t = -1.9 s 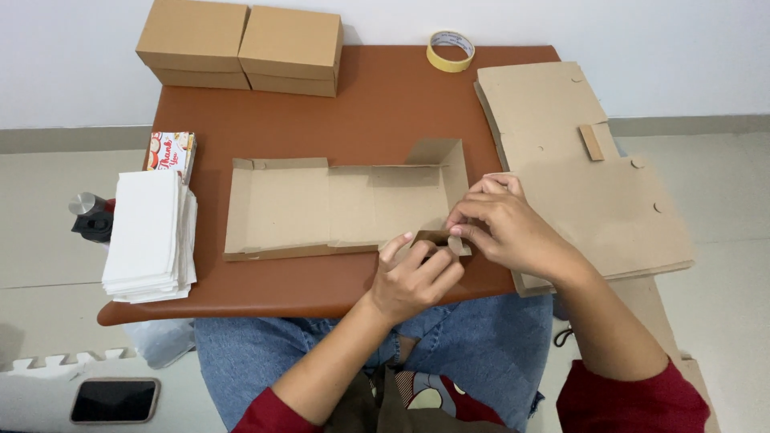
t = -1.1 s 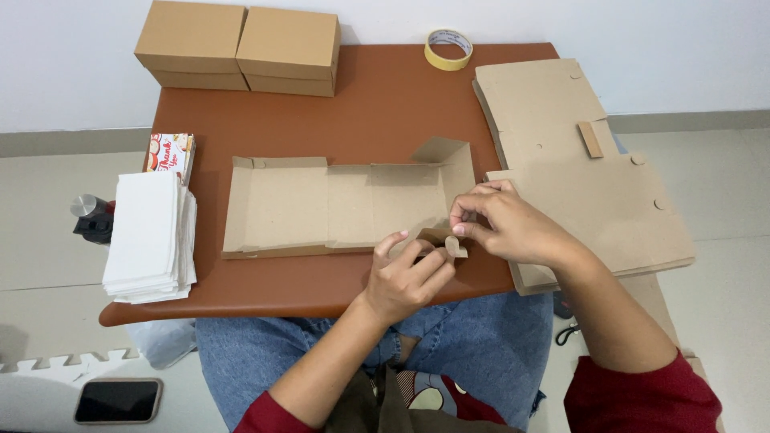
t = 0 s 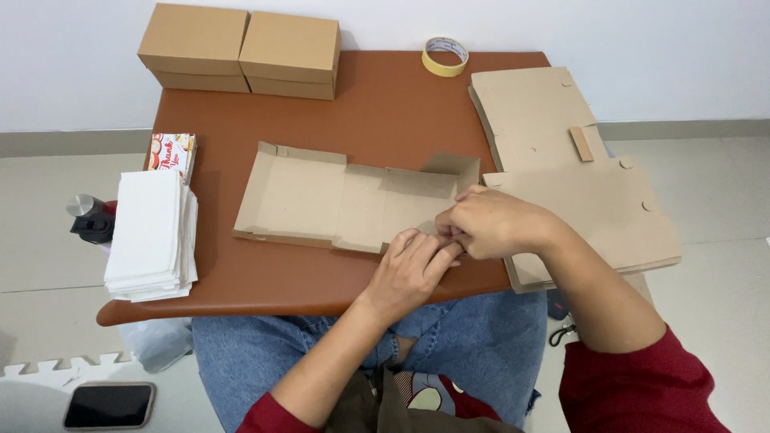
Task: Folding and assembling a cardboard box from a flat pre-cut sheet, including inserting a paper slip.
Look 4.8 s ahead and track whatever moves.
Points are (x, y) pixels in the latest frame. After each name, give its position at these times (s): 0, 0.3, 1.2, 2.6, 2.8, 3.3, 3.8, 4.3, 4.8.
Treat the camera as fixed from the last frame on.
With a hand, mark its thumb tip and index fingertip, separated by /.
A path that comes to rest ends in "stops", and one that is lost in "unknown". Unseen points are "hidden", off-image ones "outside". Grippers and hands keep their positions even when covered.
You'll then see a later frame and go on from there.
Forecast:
brown cardboard clamshell box: (355, 202) (358, 214) (364, 191) (365, 189) (365, 188) (366, 188) (367, 187) (366, 180) (366, 178)
left hand: (456, 255)/(455, 249) (436, 282)/(428, 289) (355, 289)/(343, 251) (337, 257)/(335, 256) (336, 256)/(334, 260) (338, 251)/(333, 259) (341, 254)/(341, 254) (342, 278)/(330, 262) (339, 270)/(328, 271)
right hand: (456, 241)/(456, 249) (470, 241)/(461, 253) (367, 278)/(360, 275) (350, 274)/(353, 283) (344, 272)/(349, 283) (345, 277)/(351, 280) (345, 264)/(352, 275) (336, 241)/(337, 244) (341, 249)/(333, 260)

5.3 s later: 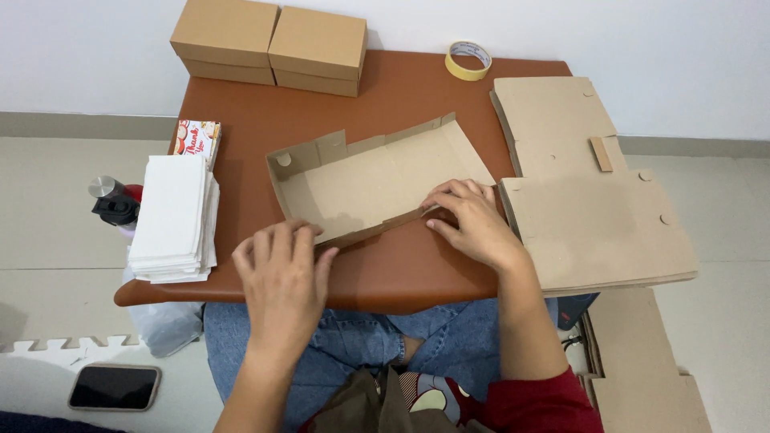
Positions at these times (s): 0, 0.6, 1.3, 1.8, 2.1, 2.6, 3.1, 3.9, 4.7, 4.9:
brown cardboard clamshell box: (377, 183) (375, 187) (365, 191) (365, 187) (368, 188) (370, 181) (368, 177) (365, 196) stops
left hand: (332, 252)/(319, 238) (367, 248)/(365, 256) (367, 249)/(367, 257) (365, 235)/(363, 244) (361, 244)/(359, 244) (361, 252)/(364, 246) (340, 263)/(355, 251) (354, 242)/(351, 240) (349, 238)/(346, 237) (372, 244)/(372, 245)
right hand: (430, 225)/(423, 211) (414, 221)/(412, 219) (379, 233)/(380, 231) (378, 237)/(379, 235) (377, 255)/(376, 238) (384, 238)/(382, 239) (427, 188)/(416, 185) (468, 220)/(441, 223) (416, 247)/(408, 249) (395, 256)/(394, 261)

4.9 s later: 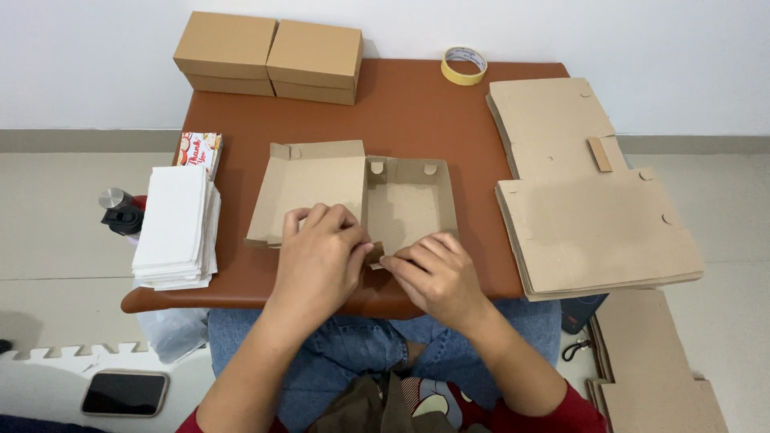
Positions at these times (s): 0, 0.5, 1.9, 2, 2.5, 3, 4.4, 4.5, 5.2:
brown cardboard clamshell box: (356, 201) (362, 200) (357, 197) (359, 199) (363, 203) (371, 209) (374, 201) (374, 199) (380, 196)
left hand: (366, 248)/(366, 249) (371, 248)/(369, 247) (374, 262)/(369, 252) (375, 259)/(373, 252) (392, 247)/(388, 241) (329, 291)/(333, 283) (363, 278)/(361, 274) (360, 279)/(357, 277) (352, 269)/(353, 277)
right hand: (388, 260)/(388, 264) (382, 268)/(387, 279) (383, 239)/(373, 239) (387, 239)/(375, 242) (407, 253)/(397, 251) (427, 238)/(423, 230) (374, 283)/(382, 291) (371, 280)/(380, 289) (368, 280)/(372, 289)

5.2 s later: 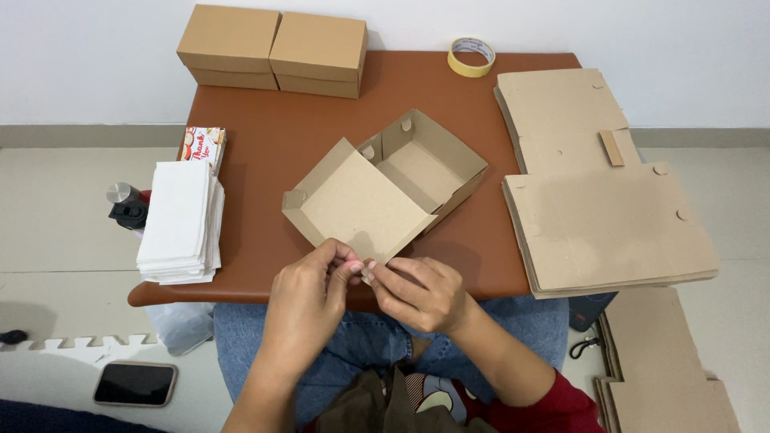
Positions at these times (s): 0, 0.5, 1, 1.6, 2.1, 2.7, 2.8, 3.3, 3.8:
brown cardboard clamshell box: (383, 189) (388, 185) (388, 183) (388, 181) (399, 207) (422, 202) (419, 195) (423, 195) (417, 198)
left hand: (355, 262)/(355, 271) (382, 283)/(379, 265) (362, 273)/(382, 250) (374, 272)/(371, 268) (366, 314)/(338, 251) (409, 270)/(410, 266) (419, 264)/(419, 260) (441, 269)/(439, 271) (447, 272)/(444, 283)
right hand: (370, 273)/(375, 282) (380, 268)/(386, 267) (380, 247)/(373, 250) (384, 255)/(371, 257) (439, 266)/(429, 279) (530, 187)/(510, 179) (519, 225)/(502, 209) (457, 262)/(458, 262) (464, 268)/(457, 267)

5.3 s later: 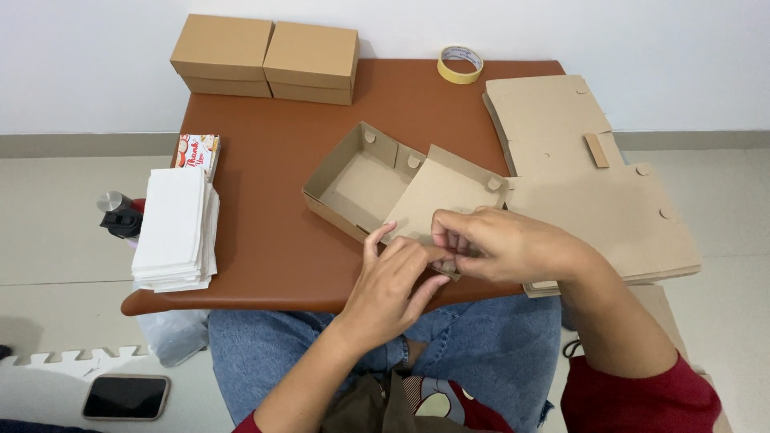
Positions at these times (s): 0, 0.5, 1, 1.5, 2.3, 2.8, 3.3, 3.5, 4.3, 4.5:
brown cardboard clamshell box: (407, 196) (395, 192) (405, 190) (394, 179) (394, 172) stops
white paper slip: (168, 220) (168, 220) (168, 220) (168, 220) (168, 220) (168, 220) (167, 218) (157, 210) (328, 200) (402, 181)
left hand: (445, 279)/(446, 256) (449, 254)/(440, 255) (360, 292)/(345, 264) (412, 264)/(418, 262) (311, 261)/(304, 239) (158, 288)/(147, 275) (156, 286)/(151, 277) (153, 285)/(146, 277) (307, 224)/(295, 195) (372, 188)/(373, 176)
right hand: (460, 265)/(446, 256) (457, 262)/(452, 260) (508, 187)/(502, 193) (429, 263)/(419, 217) (396, 273)/(400, 245) (179, 268)/(165, 259) (181, 260)/(170, 258) (167, 244)/(159, 244) (415, 209)/(396, 214) (477, 173)/(469, 149)

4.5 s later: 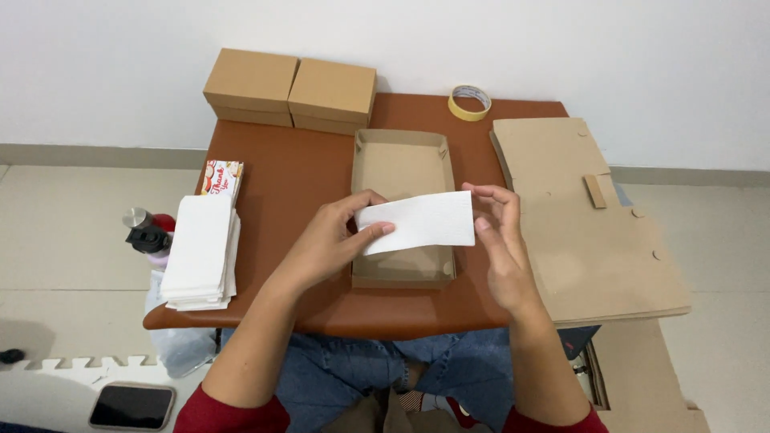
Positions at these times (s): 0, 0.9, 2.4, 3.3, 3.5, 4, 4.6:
brown cardboard clamshell box: (403, 192) (403, 192) (405, 204) (406, 240) (408, 241) (406, 240) (399, 239)
white paper slip: (415, 221) (403, 239) (397, 236) hidden hidden hidden hidden
left hand: (388, 227)/(388, 215) (361, 234)/(374, 235) (344, 194)/(348, 168) (350, 223)/(361, 203) (339, 232)/(354, 192) (360, 291)/(366, 250) (359, 285)/(361, 256)
right hand: (484, 220)/(476, 195) (429, 229)/(431, 244) (462, 195)/(470, 161) (442, 239)/(440, 208) (464, 232)/(447, 205) (455, 274)/(448, 243) (446, 275)/(438, 253)

